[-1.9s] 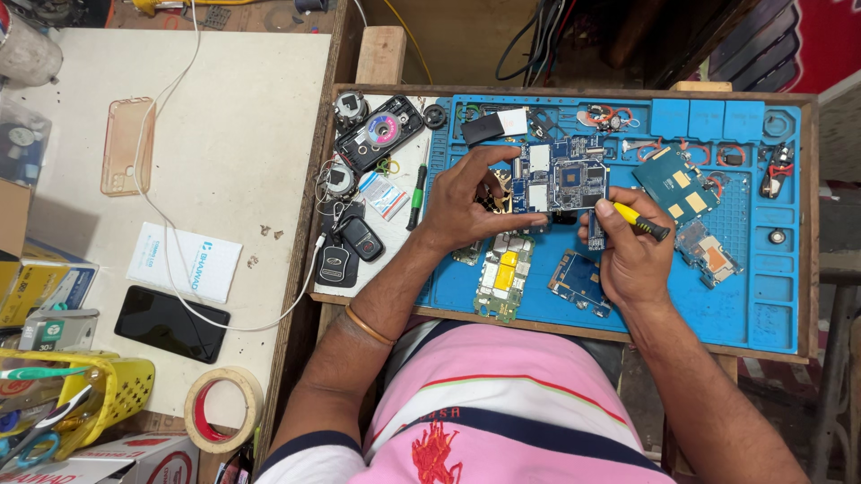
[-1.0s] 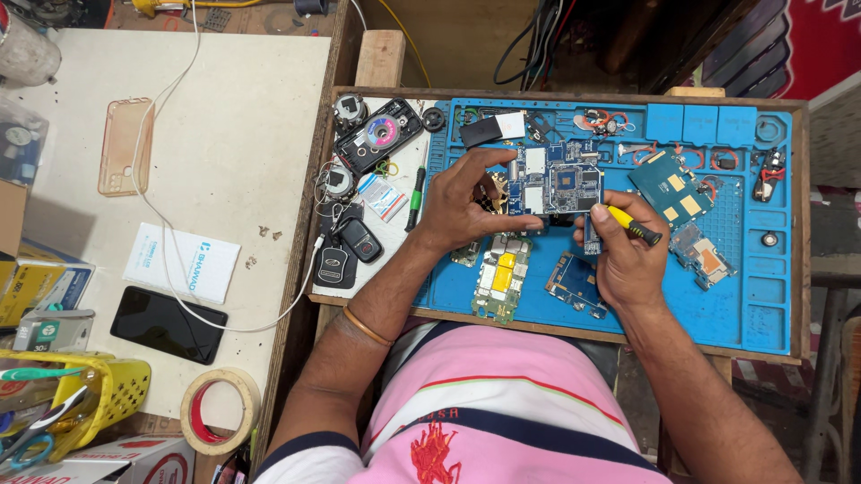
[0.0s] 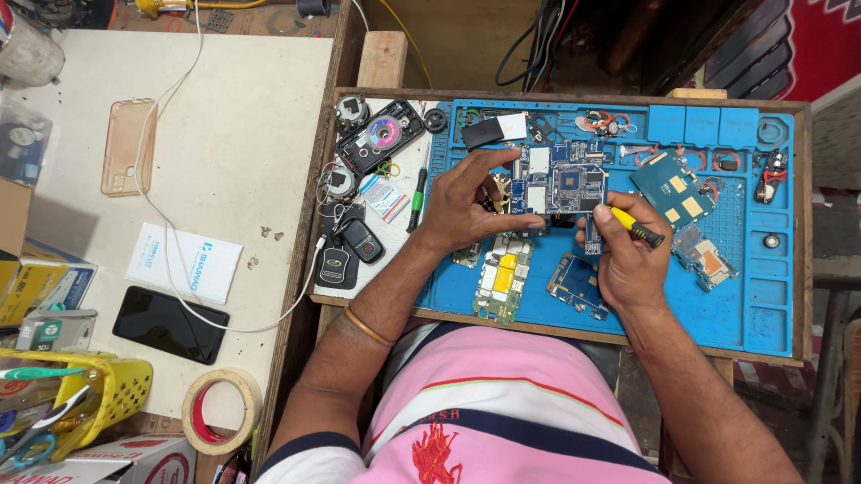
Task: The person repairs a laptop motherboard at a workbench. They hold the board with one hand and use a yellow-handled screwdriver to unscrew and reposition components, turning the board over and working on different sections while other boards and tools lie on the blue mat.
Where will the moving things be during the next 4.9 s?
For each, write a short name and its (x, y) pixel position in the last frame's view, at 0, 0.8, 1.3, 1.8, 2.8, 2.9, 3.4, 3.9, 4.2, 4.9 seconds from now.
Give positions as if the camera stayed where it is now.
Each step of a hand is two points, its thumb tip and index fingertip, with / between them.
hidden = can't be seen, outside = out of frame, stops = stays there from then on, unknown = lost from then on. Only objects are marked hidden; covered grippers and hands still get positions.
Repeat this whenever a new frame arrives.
yellow-handled screwdriver: (626, 218) (624, 220) (625, 220) (622, 221) (578, 246) (578, 247) (614, 244) (637, 217) (628, 216) (617, 230)
left hand: (536, 230)/(516, 152) (537, 237)/(507, 167) (535, 231)/(515, 155) (538, 237)/(521, 144) (541, 239)/(532, 157) (540, 240)/(531, 158) (540, 229)/(518, 145) (537, 225)/(514, 141) (537, 229)/(513, 139) (508, 188)/(513, 162)
right hand: (601, 211)/(595, 199) (603, 211)/(594, 201) (600, 211)/(593, 202) (597, 210)/(589, 202) (559, 246)/(564, 219) (560, 247)/(562, 223) (597, 238)/(600, 219) (625, 215)/(630, 195) (615, 209)/(602, 196) (593, 217)/(589, 218)

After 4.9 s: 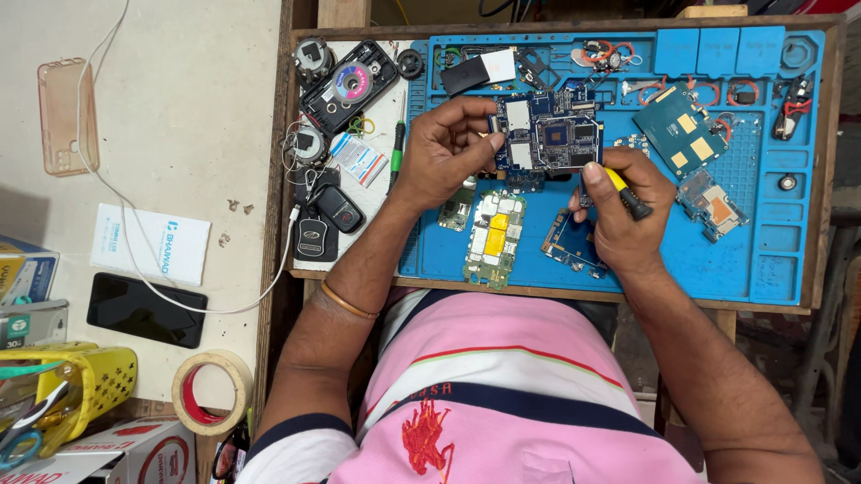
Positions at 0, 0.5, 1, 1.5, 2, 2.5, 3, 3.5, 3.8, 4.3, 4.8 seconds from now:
blue motherboard with two white shields: (546, 134) (545, 137) (542, 137) (542, 135) (546, 125) (551, 122) (556, 121) (555, 120) stops
left hand: (496, 140)/(500, 111) (496, 140)/(499, 116) (494, 141)/(500, 117) (494, 139)/(496, 108) (511, 161)/(499, 80) (520, 180)/(505, 78) (520, 175)/(505, 83) (518, 178)/(505, 95) (519, 174)/(503, 84) (523, 180)/(507, 72) (520, 174)/(503, 77)
right hand: (591, 169)/(586, 169) (590, 170)/(584, 170) (586, 170)/(582, 170) (586, 169)/(580, 171) (591, 164)/(582, 171) (603, 154)/(592, 167) (603, 155)/(595, 167) (602, 156)/(592, 163) (601, 152)/(591, 159) (600, 154)/(590, 159) (591, 158)/(582, 164)

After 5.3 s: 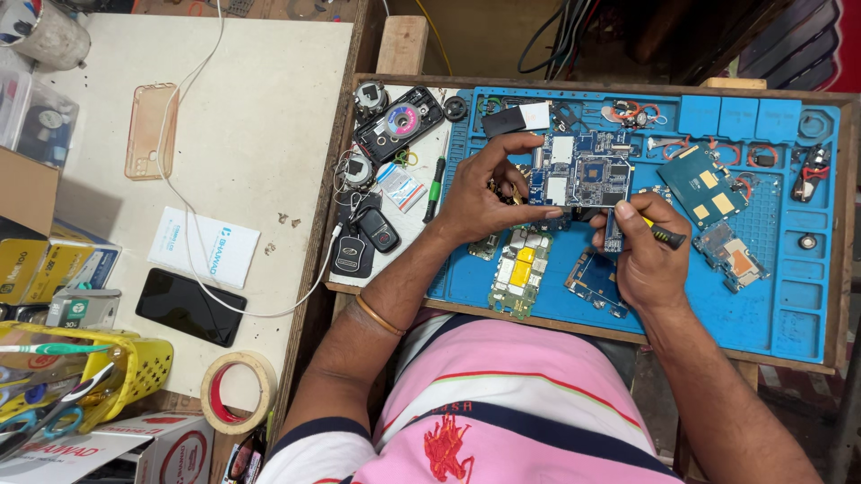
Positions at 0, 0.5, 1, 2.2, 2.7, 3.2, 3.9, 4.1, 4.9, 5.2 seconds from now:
blue motherboard with two white shields: (583, 171) (583, 172) (585, 182) (540, 192) (545, 195) (544, 195) (545, 193) (545, 194) (540, 197) (539, 200)
yellow-handled screwdriver: (650, 225) (651, 224) (654, 199) (599, 217) stops
left hand: (552, 218)/(539, 144) (555, 221)/(537, 143) (555, 229)/(545, 151) (510, 231)/(505, 157) (513, 234)/(509, 160) (513, 234)/(509, 160) (514, 234)/(511, 151) (514, 234)/(511, 154) (516, 237)/(504, 159) (517, 246)/(507, 148)
right hand: (623, 207)/(612, 211) (625, 207)/(615, 211) (663, 193)/(643, 164) (554, 296)/(597, 175) (547, 296)/(597, 171) (547, 287)/(594, 177) stops

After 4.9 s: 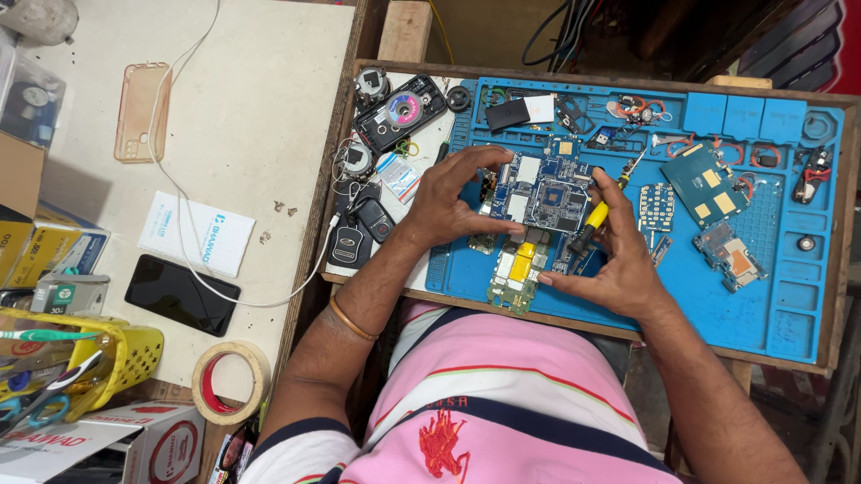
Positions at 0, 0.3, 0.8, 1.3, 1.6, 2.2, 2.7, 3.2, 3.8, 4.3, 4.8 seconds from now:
blue motherboard with two white shields: (542, 195) (541, 198) (547, 192) (543, 185) (538, 173) (558, 191) (574, 202) (573, 207) (559, 189) (559, 189) (560, 181)
yellow-handled screwdriver: (599, 214) (600, 215) (605, 213) (616, 210) (672, 219) (626, 251) (610, 249) (607, 255) (662, 233) (668, 222) (632, 234)
left hand: (517, 234)/(507, 155) (517, 244)/(510, 145) (522, 236)/(515, 146) (517, 228)/(508, 149) (521, 218)/(499, 144) (538, 235)/(516, 166) (546, 251)/(539, 177) (542, 254)/(537, 182) (533, 232)/(516, 168) (532, 234)/(518, 167) (529, 229)/(519, 153)
right hand: (544, 281)/(595, 171) (547, 286)/(596, 175) (548, 282)/(602, 172) (551, 284)/(620, 166) (644, 212)/(661, 179) (582, 244)/(587, 227) (575, 231)/(583, 213) (571, 240)/(572, 225) (633, 213)/(637, 199) (640, 201)/(642, 187) (599, 215)/(584, 218)

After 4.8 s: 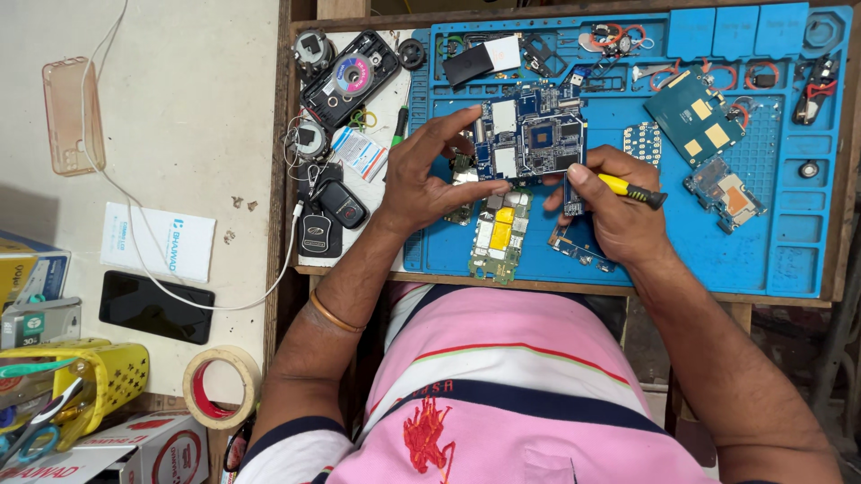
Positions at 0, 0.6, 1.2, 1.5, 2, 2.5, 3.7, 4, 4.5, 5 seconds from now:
yellow-handled screwdriver: (613, 184) (601, 191) (597, 190) (596, 188) (595, 189) (596, 188) (604, 185) (601, 187) (602, 187) (615, 178)
left hand: (502, 193)/(478, 111) (473, 150)/(469, 123) (471, 148)/(468, 123) (473, 146)/(470, 123) (472, 148)/(470, 125) (473, 148)/(470, 123) (477, 154)/(481, 139) (477, 153)/(480, 140) (475, 155)/(480, 142) (486, 156)/(474, 98)
right hand: (576, 169)/(562, 173) (560, 178)/(551, 180) (556, 180)/(546, 179) (555, 180)/(546, 179) (555, 181)/(545, 183) (555, 182)/(546, 180) (563, 174)/(554, 174) (562, 175)/(553, 177) (561, 175)/(552, 177) (573, 161)/(562, 165)

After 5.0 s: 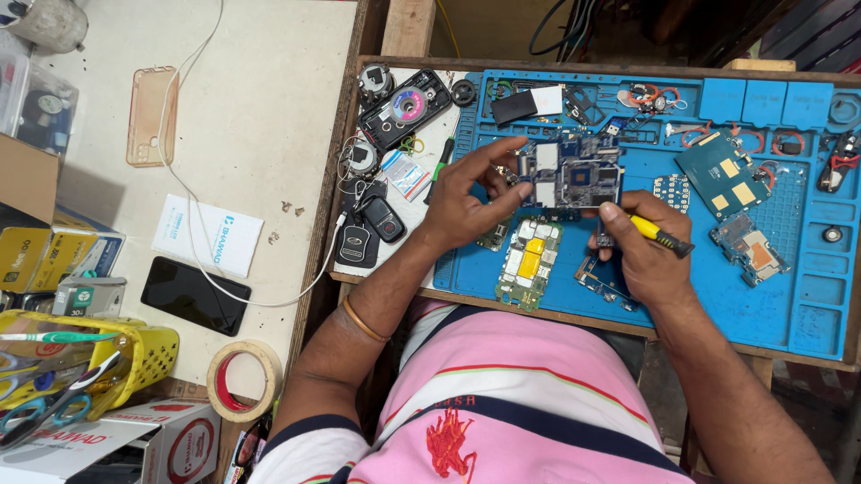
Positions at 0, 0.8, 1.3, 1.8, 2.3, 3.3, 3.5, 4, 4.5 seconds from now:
blue motherboard with two white shields: (569, 173) (574, 173) (571, 173) (566, 179) (557, 189) stops
yellow-handled screwdriver: (644, 227) (649, 226) (646, 226) (645, 229) (637, 233) (647, 228) (650, 226) (665, 216) (657, 217)
left hand: (525, 193)/(520, 141) (540, 225)/(530, 141) (538, 226)/(526, 149) (541, 232)/(525, 133) (545, 241)/(535, 143) (543, 240)/(536, 143) stops
right hand: (606, 207)/(594, 210) (610, 205)/(598, 211) (606, 205)/(593, 211) (605, 213)/(593, 215) (596, 218)/(585, 222) (617, 211)/(626, 191) (618, 209)/(624, 190) (635, 198)/(639, 181) (623, 203)/(627, 183)

